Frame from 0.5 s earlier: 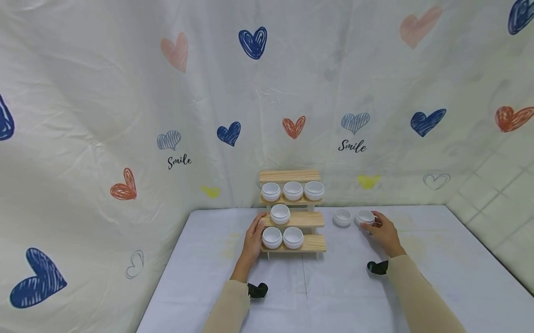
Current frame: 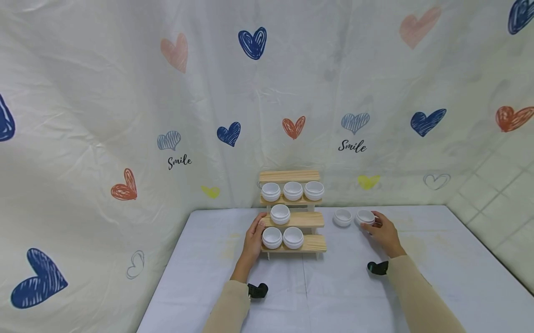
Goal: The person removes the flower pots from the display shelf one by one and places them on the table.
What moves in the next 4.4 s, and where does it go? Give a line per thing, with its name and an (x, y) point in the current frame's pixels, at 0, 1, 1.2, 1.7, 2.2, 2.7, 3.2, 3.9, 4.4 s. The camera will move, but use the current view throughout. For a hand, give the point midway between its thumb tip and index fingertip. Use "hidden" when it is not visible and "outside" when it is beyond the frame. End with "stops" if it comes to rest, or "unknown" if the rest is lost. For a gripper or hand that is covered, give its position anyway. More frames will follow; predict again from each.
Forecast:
right hand: (375, 219) (376, 219) (376, 219) (379, 220) (387, 220) (387, 219) (368, 223) (344, 231) (331, 230)

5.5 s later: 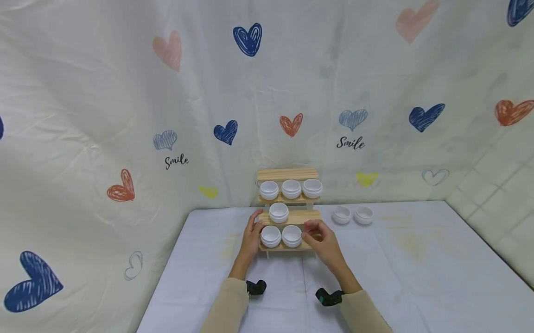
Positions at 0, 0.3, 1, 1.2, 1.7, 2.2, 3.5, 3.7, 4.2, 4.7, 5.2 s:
right hand: (310, 230) (308, 233) (300, 236) (300, 236) (300, 237) (299, 238) (301, 237) (302, 236) (303, 235) (305, 235) (309, 232)

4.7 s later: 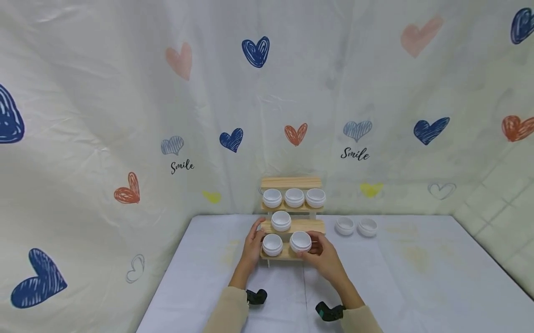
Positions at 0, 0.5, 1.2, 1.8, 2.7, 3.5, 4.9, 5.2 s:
small white flower pot: (300, 242) (304, 240) (311, 236) (320, 233) (331, 231) (338, 233) (346, 238) (347, 240)
right hand: (307, 243) (311, 241) (319, 238) (327, 236) (338, 232) (345, 234) (354, 239) (355, 240)

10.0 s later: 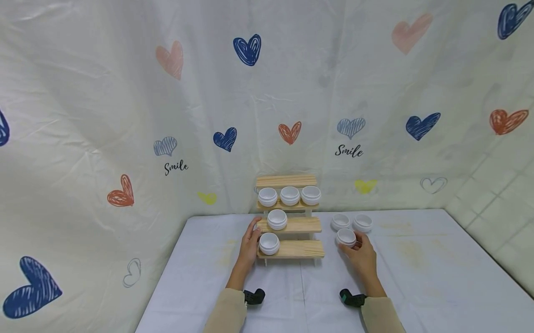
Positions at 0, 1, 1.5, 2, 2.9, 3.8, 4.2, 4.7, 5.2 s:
right hand: (356, 241) (359, 235) (362, 225) (349, 221) (299, 243) (282, 244) (280, 244) stops

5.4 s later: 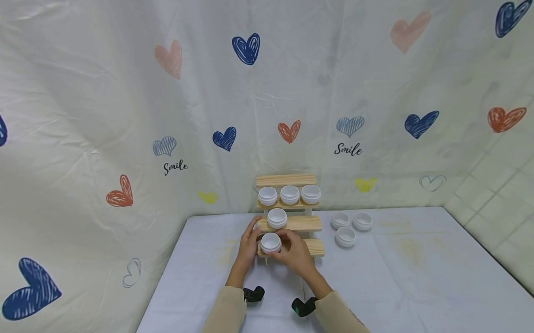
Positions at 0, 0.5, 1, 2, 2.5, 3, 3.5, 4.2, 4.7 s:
small white flower pot: (271, 243) (274, 244) (277, 242) (289, 235) (296, 232) (298, 231) (303, 230) (310, 227) (315, 225)
right hand: (279, 245) (282, 244) (284, 243) (297, 235) (303, 233) (306, 232) (310, 230) (317, 228) (322, 226)

